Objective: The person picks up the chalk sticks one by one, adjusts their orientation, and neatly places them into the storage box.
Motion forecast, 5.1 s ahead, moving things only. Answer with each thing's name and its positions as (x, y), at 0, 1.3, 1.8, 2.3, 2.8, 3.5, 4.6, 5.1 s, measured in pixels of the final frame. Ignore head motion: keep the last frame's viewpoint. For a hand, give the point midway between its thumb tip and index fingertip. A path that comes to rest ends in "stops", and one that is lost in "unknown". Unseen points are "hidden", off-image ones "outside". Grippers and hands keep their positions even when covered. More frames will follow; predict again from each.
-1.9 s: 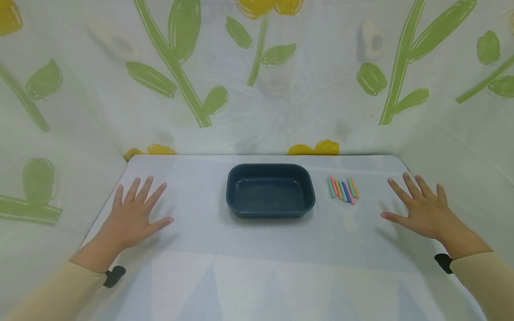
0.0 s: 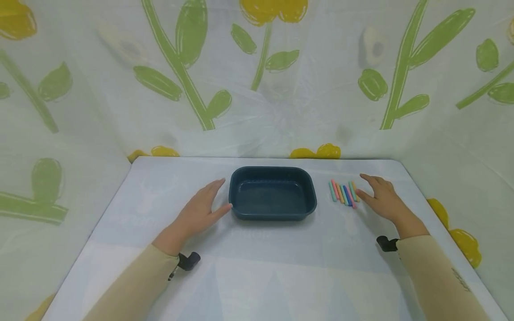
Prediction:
light orange chalk stick: (355, 190) (355, 190) (357, 191) (359, 196) (362, 196) (350, 183) (303, 174) (283, 177)
left hand: (226, 193) (236, 195) stops
right hand: (358, 183) (354, 186) (354, 192) (357, 193) (360, 192) (348, 178) (301, 168) (280, 171)

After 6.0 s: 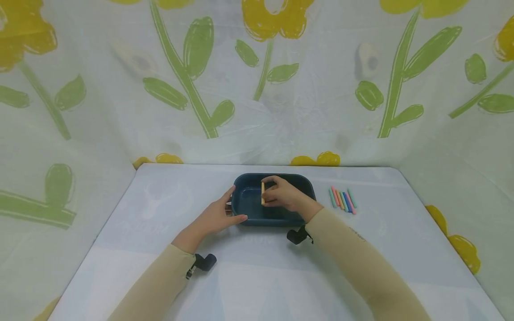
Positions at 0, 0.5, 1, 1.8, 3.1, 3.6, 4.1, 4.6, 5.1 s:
light orange chalk stick: (263, 193) (259, 199) (257, 202) (255, 204) (244, 203) stops
right hand: (260, 189) (256, 197) (253, 200) (254, 201) (270, 188) (288, 183) (309, 186) (334, 187) (349, 186)

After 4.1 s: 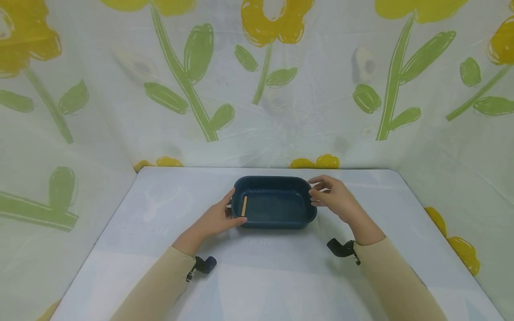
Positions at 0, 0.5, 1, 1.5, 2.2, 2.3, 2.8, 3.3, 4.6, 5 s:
mint green chalk stick: (351, 200) (351, 200) (351, 200) (351, 200) (351, 199) (351, 199) (351, 200) (352, 200) (338, 185) (328, 184)
right hand: (308, 188) (333, 189) (348, 188) (352, 190) (350, 195) (349, 196) (349, 198) (351, 197) (336, 181) (327, 179)

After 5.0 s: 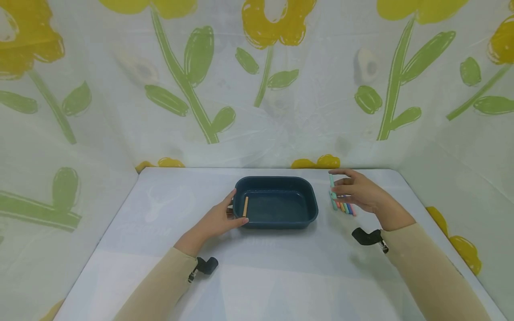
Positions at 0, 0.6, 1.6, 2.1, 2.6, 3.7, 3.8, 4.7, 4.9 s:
mint green chalk stick: (333, 186) (309, 187) (275, 201) (267, 207) (262, 208) (251, 211) stops
right hand: (330, 181) (307, 182) (272, 196) (264, 203) (259, 205) (258, 205) (258, 205) (273, 194) (279, 192)

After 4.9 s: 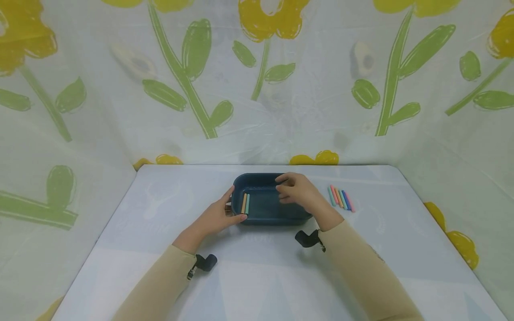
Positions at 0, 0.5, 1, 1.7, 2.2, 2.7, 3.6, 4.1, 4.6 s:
pink chalk stick: (350, 202) (350, 202) (350, 202) (350, 202) (350, 202) (350, 201) (351, 202) (348, 194) (332, 189)
right hand: (275, 185) (295, 180) (324, 177) (350, 183) (350, 193) (348, 199) (348, 199) (346, 190) (330, 184)

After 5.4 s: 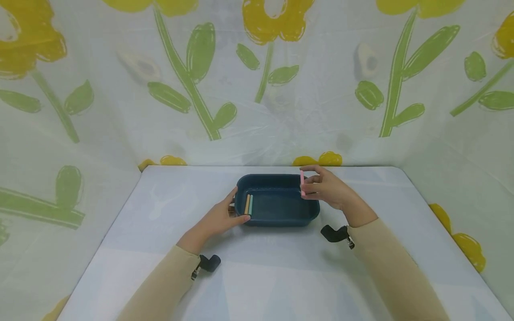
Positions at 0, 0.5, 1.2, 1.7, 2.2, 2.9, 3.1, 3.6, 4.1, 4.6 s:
pink chalk stick: (302, 184) (284, 188) (270, 199) (265, 203) (261, 203) (253, 205) stops
right hand: (301, 179) (282, 183) (268, 195) (262, 200) (258, 201) (258, 201) (259, 200) (267, 193) (281, 186) (307, 178)

